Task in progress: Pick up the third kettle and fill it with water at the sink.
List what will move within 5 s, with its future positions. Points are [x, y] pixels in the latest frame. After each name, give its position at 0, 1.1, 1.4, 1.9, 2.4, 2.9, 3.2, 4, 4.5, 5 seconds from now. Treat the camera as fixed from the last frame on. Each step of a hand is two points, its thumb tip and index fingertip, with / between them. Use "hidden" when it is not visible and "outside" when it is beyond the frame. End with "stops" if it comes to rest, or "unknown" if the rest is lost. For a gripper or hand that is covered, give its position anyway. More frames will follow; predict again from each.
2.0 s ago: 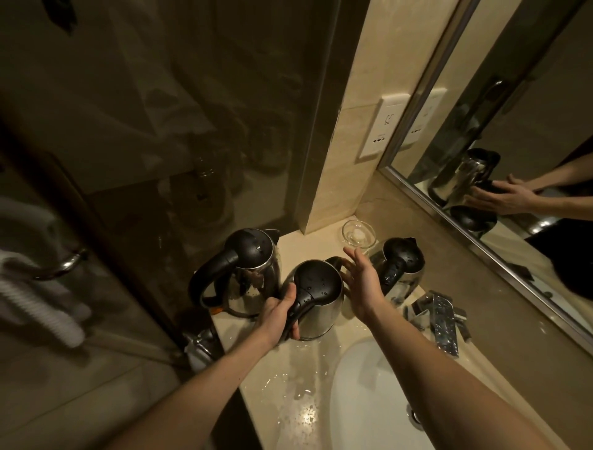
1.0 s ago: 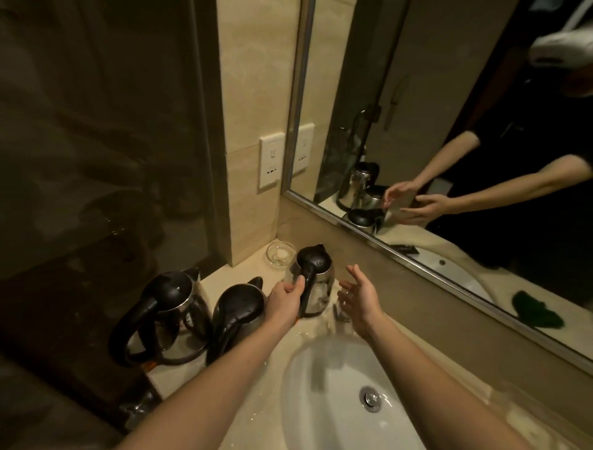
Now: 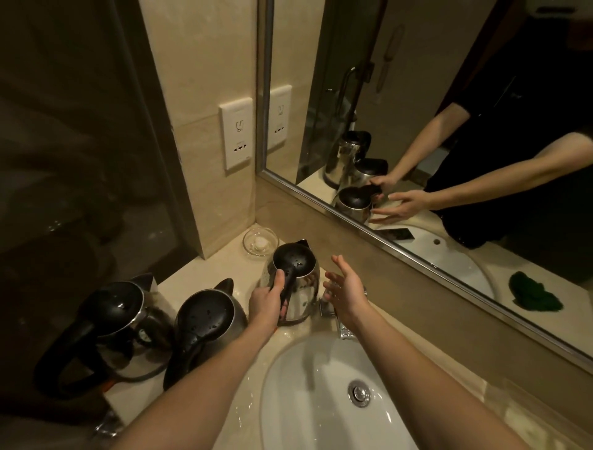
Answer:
steel kettle with black lid and handle: [294, 282] [307, 413] [321, 420] [337, 420] [336, 401] [339, 375] [340, 375] stops
left hand: [280, 271]/[286, 298] [289, 372]/[290, 417] [301, 379]/[303, 423] [309, 372]/[317, 411] [309, 357]/[317, 394] [313, 338]/[320, 372] [314, 337]/[320, 374] [317, 339]/[319, 373] [318, 340]/[320, 376] [311, 334]/[317, 378]
right hand: [336, 258]/[327, 260] [357, 343]/[342, 342] [377, 355]/[349, 372] [386, 352]/[369, 354] [381, 330]/[367, 330] [375, 311]/[362, 310] [377, 312]/[364, 310] [386, 310]/[368, 309] [381, 310]/[361, 313] [378, 309]/[360, 312]

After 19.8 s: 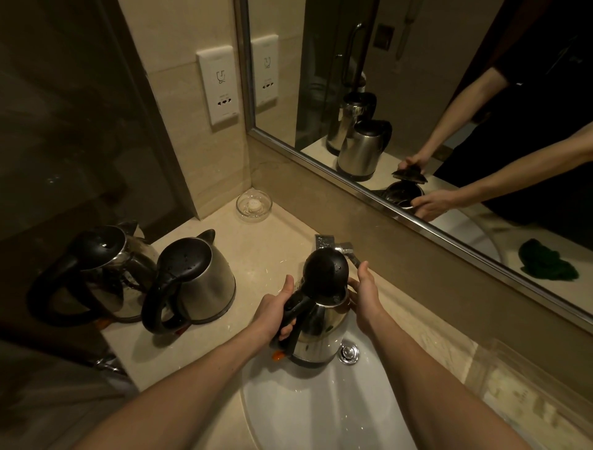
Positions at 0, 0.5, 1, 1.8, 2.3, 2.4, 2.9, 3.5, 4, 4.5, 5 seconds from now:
steel kettle with black lid and handle: [320, 317] [318, 317] [319, 316] [320, 318] [318, 321] [316, 321] [314, 342] [291, 356] [266, 335] [244, 345] [209, 365]
left hand: [292, 278]/[296, 318] [291, 277]/[293, 318] [291, 276]/[295, 317] [291, 277]/[295, 319] [291, 279]/[295, 316] [289, 281]/[292, 319] [284, 301]/[290, 342] [249, 319]/[256, 367] [218, 305]/[228, 351] [188, 324]/[202, 364] [142, 351]/[160, 385]
right hand: [363, 261]/[356, 267] [362, 260]/[355, 266] [366, 259]/[357, 266] [369, 262]/[357, 269] [367, 262]/[351, 272] [365, 263]/[346, 274] [360, 278]/[341, 291] [312, 304]/[322, 289] [290, 291]/[292, 265] [270, 287]/[269, 275] [235, 309]/[238, 294]

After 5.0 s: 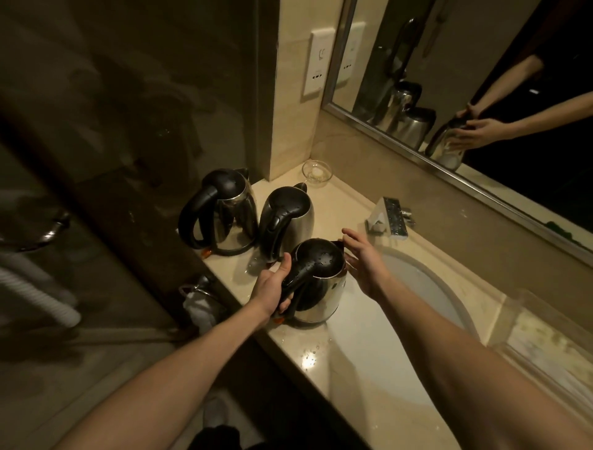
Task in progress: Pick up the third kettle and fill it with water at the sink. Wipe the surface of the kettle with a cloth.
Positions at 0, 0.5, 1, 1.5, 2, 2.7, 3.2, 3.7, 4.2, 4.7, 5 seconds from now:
steel kettle with black lid and handle: [315, 281] [304, 284] stops
dark green cloth: hidden [518, 442] [518, 442] [518, 442] [518, 442] [501, 446] [476, 380] [374, 315] [330, 302] [320, 314] [309, 321]
left hand: [290, 255]/[293, 285] [275, 262]/[277, 295] [275, 234]/[269, 264] [402, 281]/[402, 318] [487, 366]/[480, 405] [462, 369]/[455, 403] [420, 323]/[417, 360] [333, 249]/[343, 287] [275, 244]/[280, 266] [273, 257]/[280, 286] [272, 258]/[277, 282]
right hand: [343, 238]/[338, 230] [335, 246]/[333, 239] [347, 249]/[348, 248] [461, 315]/[450, 319] [542, 426]/[550, 432] [488, 437]/[499, 429] [468, 366]/[473, 361] [372, 304]/[375, 299] [335, 292]/[340, 289] [326, 306]/[329, 305] [317, 315]/[322, 314]

